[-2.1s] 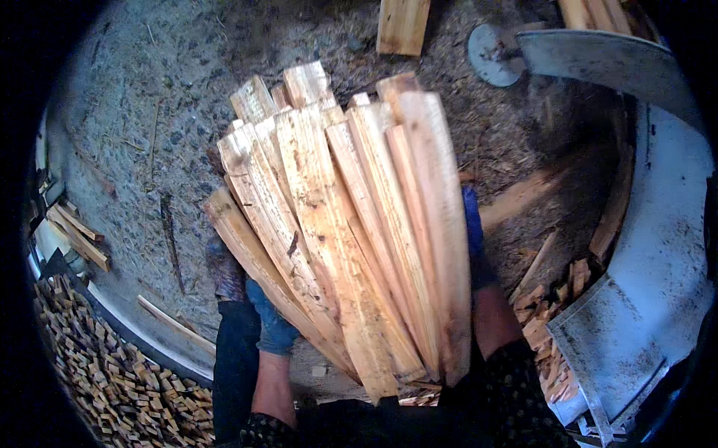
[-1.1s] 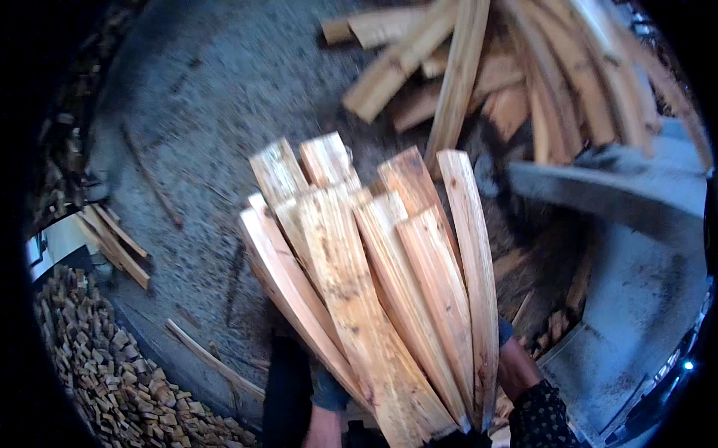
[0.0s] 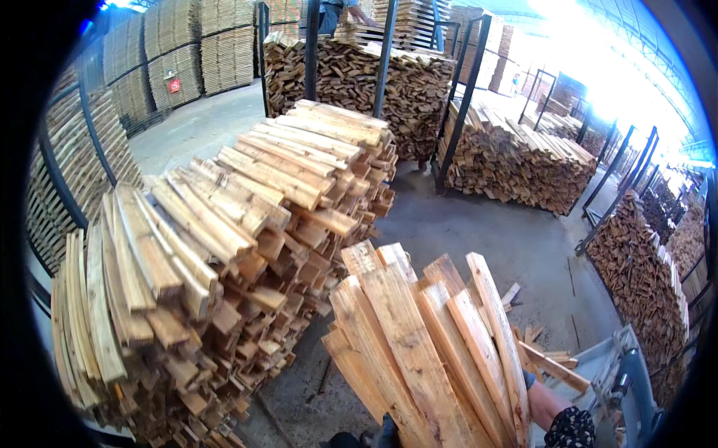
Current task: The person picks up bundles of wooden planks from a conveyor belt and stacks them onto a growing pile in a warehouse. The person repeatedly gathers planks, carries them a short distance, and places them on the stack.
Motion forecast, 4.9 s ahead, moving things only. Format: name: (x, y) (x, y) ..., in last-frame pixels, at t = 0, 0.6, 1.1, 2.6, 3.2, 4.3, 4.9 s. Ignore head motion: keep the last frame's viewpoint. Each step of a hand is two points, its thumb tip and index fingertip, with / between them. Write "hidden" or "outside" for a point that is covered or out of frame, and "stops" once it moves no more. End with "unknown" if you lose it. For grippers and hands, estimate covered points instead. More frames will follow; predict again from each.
large bundle of wooden planks: (432, 353) (356, 157) (319, 129) (348, 116) (348, 116) hidden hidden
left hand: (382, 370)/(407, 366) (316, 174)/(340, 175) (296, 144)/(268, 135) (362, 182)/(347, 158) (338, 203)/(318, 192) (377, 215)/(371, 209) (490, 322)/(494, 321)
right hand: (490, 349)/(479, 349) (407, 140)/(399, 150) (320, 134)/(313, 124) (380, 182)/(368, 168) (391, 162)/(385, 151) (409, 341)/(409, 347) (440, 383)/(436, 385)

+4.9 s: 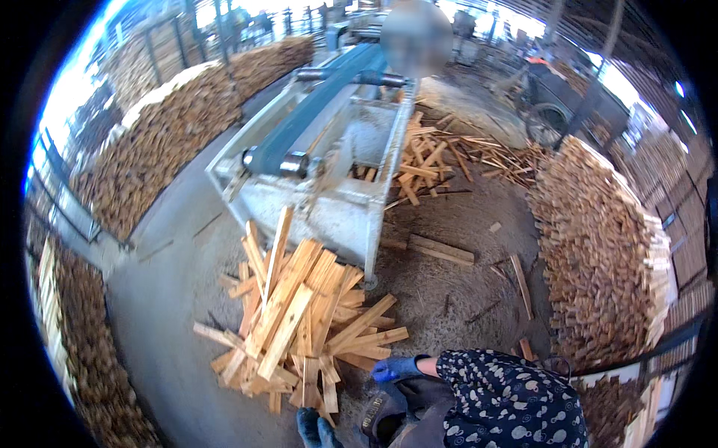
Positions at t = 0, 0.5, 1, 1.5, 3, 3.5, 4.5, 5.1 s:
thin dark wood strip: hidden hidden hidden hidden hidden (458, 169) (473, 114) hidden
left hand: (323, 422)/(309, 413) (372, 388)/(365, 377) (458, 289)/(455, 287) (494, 217)/(489, 217) (452, 161)/(450, 165) (457, 181)/(453, 188) (443, 94)/(436, 95) (395, 98)/(383, 111)
right hand: (379, 377)/(380, 374) (464, 372)/(463, 371) (489, 341)/(487, 338) (513, 255)/(510, 256) (471, 165)/(468, 167) (463, 183)/(459, 185) (491, 124)/(489, 126) (442, 57)/(436, 55)

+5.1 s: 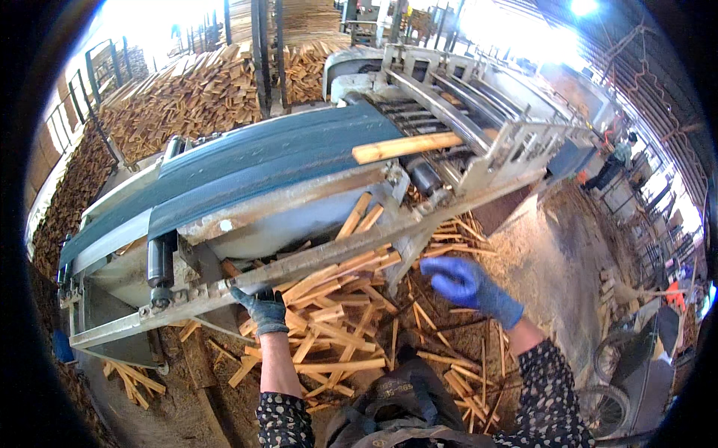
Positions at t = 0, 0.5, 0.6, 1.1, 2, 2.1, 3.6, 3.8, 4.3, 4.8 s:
pale wooden plank: hidden (335, 102) (335, 102) (306, 129) (305, 120) (303, 121) hidden hidden hidden hidden
left hand: (224, 292)/(244, 285) (234, 312)/(237, 310) (241, 323)/(242, 320) (248, 309)/(245, 312) (250, 319)/(245, 323) (250, 321)/(245, 325) (240, 309)/(245, 313) (237, 295)/(244, 302) (312, 339)/(315, 334) (356, 296)/(356, 293)
right hand: (432, 282)/(422, 266) (345, 84)/(343, 86) (335, 94)/(334, 96) (334, 127)/(334, 123) (314, 118)/(316, 117) (309, 120)/(312, 117) (227, 116)/(217, 121) (260, 140)/(245, 149) (417, 306)/(402, 306) (350, 249)/(348, 244)

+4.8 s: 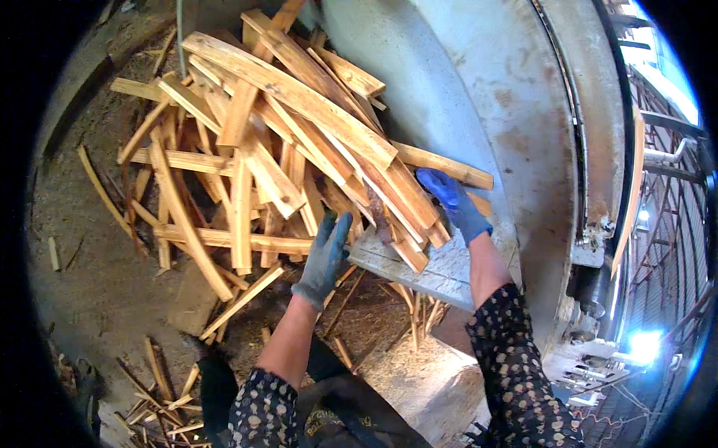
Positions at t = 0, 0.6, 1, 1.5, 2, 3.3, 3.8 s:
dark bark-covered slat: (368, 204) (368, 204) (334, 232) (280, 331) hidden hidden hidden
small bundle of wooden planks: (331, 143) (326, 158) (323, 162) (312, 173) (304, 158) (292, 230) outside
left hand: (340, 221)/(337, 214) (328, 215)/(340, 210) (343, 250)/(331, 259) outside (205, 431)/(203, 428) (333, 263)/(289, 237) (401, 444)/(328, 410)
right hand: (420, 180)/(417, 173) (369, 242)/(374, 202) (366, 240)/(359, 215) (354, 257)/(348, 229) (370, 229)/(364, 214) (370, 273)/(369, 227) outside/(391, 373)

